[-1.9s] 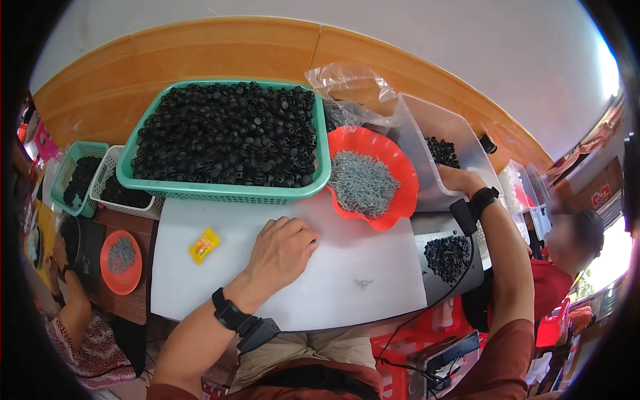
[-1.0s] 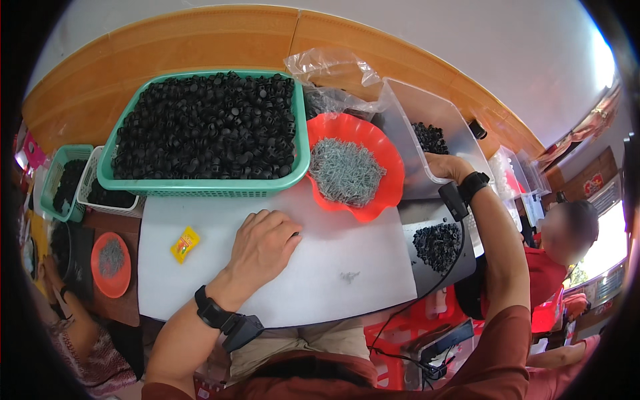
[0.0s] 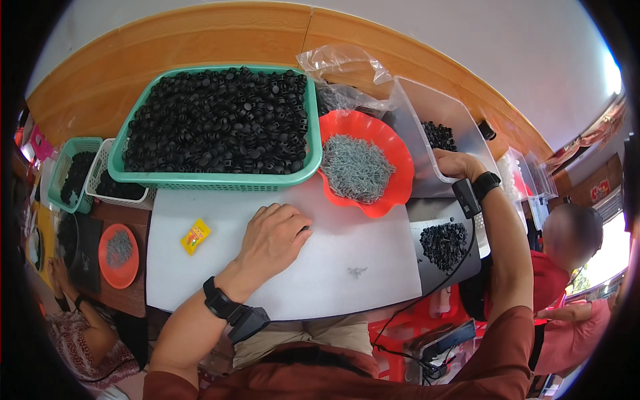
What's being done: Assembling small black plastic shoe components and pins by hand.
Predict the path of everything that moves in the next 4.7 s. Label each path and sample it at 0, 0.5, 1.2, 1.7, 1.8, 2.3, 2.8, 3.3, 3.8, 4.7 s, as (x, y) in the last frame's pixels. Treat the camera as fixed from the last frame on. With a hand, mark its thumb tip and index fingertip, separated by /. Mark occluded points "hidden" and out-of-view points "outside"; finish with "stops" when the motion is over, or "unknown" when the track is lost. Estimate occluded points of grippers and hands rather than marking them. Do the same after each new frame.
handful of black plastic caps: hidden hidden hidden (440, 161) (441, 159) (464, 146) (341, 228) (300, 217) (303, 222) (311, 238)
left hand: (306, 234)/(306, 226) (305, 233)/(304, 224) (305, 231)/(303, 223) (305, 230)/(302, 223) (305, 229)/(302, 222) (303, 229)/(302, 222) (310, 264)/(301, 185) (319, 270)/(299, 181) (318, 263)/(303, 185) (315, 262)/(304, 194)
right hand: (416, 177)/(408, 169) (425, 178)/(414, 175) (419, 183)/(413, 176) (426, 166)/(424, 165) (428, 162)/(429, 162) (447, 134)/(446, 133) (320, 227)/(328, 225) (295, 222)/(297, 205) (299, 228)/(303, 212) (320, 229)/(308, 210)

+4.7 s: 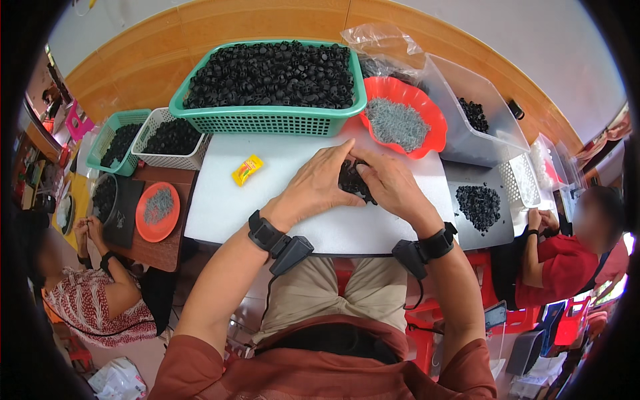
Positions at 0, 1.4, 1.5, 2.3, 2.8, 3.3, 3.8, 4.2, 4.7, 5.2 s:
handful of black plastic caps: (355, 181) (359, 184) (359, 183) (349, 177) (344, 176) (344, 178) (343, 177) (343, 178) stops
left hand: (357, 206)/(350, 142) (357, 208)/(357, 160) (357, 208)/(357, 159) (352, 201)/(352, 156) (348, 200)/(348, 156) (350, 200)/(355, 158) (352, 200)/(361, 178) stops
right hand: (364, 170)/(353, 154) (377, 204)/(373, 165) (377, 203)/(373, 165) (364, 191)/(355, 163) (364, 189)/(355, 162) (474, 107)/(473, 101) (441, 135)/(433, 128) (443, 141)/(438, 139) (442, 139)/(437, 140) (453, 141)/(446, 143)

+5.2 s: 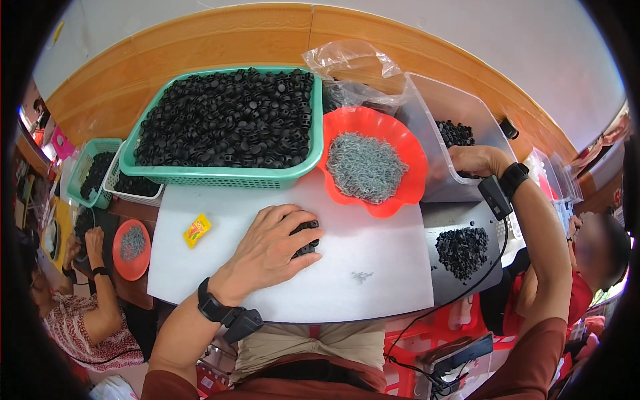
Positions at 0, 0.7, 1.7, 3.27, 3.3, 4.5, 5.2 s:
handful of black plastic caps: (305, 238) (304, 237) (302, 241) (292, 245) (291, 245) (295, 240) (295, 241)
handful of black plastic caps: hidden hidden (482, 141) (316, 215) (315, 215) (305, 227) (307, 229)
left hand: (314, 257)/(318, 235) (314, 257)/(318, 235) (311, 250)/(312, 233) (300, 258)/(299, 241) (300, 259)/(298, 241) (306, 257)/(293, 214) (306, 258)/(295, 213)
right hand: (436, 177)/(429, 177) (434, 182)/(429, 178) (466, 121)/(467, 133) (300, 211)/(311, 213) (300, 211)/(311, 213) (300, 226)/(305, 216) (302, 228)/(304, 215)

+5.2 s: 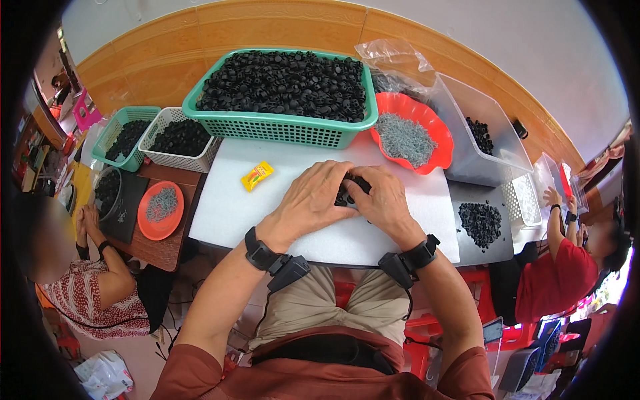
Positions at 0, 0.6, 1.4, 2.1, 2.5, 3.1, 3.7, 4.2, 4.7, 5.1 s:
right hand: (352, 185)/(352, 175) (348, 187)/(349, 176) (347, 189)/(346, 171) (367, 192)/(367, 170) (378, 224)/(382, 180) (386, 220)/(387, 181) (393, 198)/(401, 178) (409, 176)/(412, 167) (472, 152)/(479, 145) (470, 146)/(472, 147)

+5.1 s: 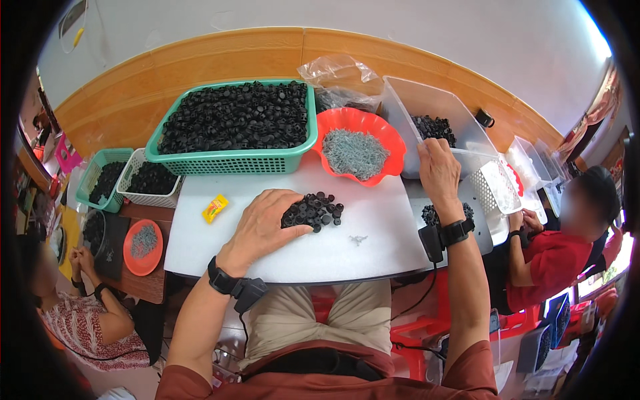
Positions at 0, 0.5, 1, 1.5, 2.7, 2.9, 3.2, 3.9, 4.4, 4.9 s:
left hand: (307, 232)/(299, 198) (305, 231)/(299, 200) (304, 226)/(298, 200) (302, 224)/(295, 201) (304, 225)/(298, 200) (305, 226)/(298, 201) (304, 223)/(297, 199) (302, 219)/(293, 200) (302, 220)/(295, 200) (309, 223)/(302, 203)
right hand: (423, 148)/(426, 148) (421, 148)/(424, 150) (420, 151)/(422, 147) (417, 157)/(417, 146) (415, 161)/(419, 147) (415, 163)/(420, 147) (415, 163)/(421, 146) (415, 163)/(422, 138) (348, 219)/(356, 210) (340, 224)/(345, 217)

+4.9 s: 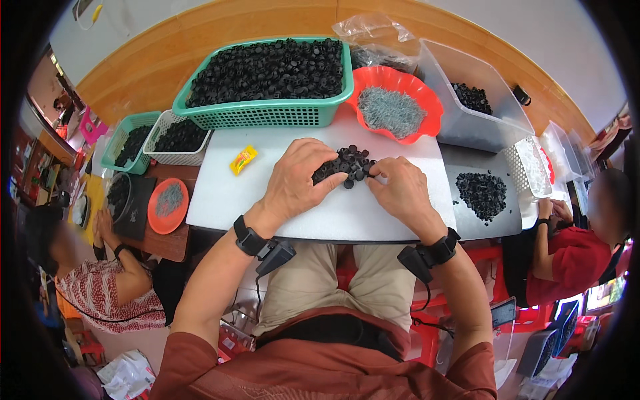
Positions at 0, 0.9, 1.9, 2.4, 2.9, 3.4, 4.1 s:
small black plastic piece: hidden (367, 239) (376, 237) (378, 235) (378, 231) (378, 226) (380, 234)
small metal pin: hidden hidden hidden (401, 199) (407, 197) (386, 226) (386, 234)
left hand: (340, 178)/(333, 156) (362, 237)/(364, 235) (372, 244)/(372, 237) (375, 239)/(375, 234) (372, 236)/(375, 228) (368, 229)/(377, 220) (371, 236)/(378, 228)
right hand: (372, 183)/(377, 175) (364, 247)/(372, 236) (406, 202)/(398, 194) (404, 202)/(402, 198) (410, 203)/(410, 197) (390, 231)/(391, 221) (387, 237)/(389, 231)

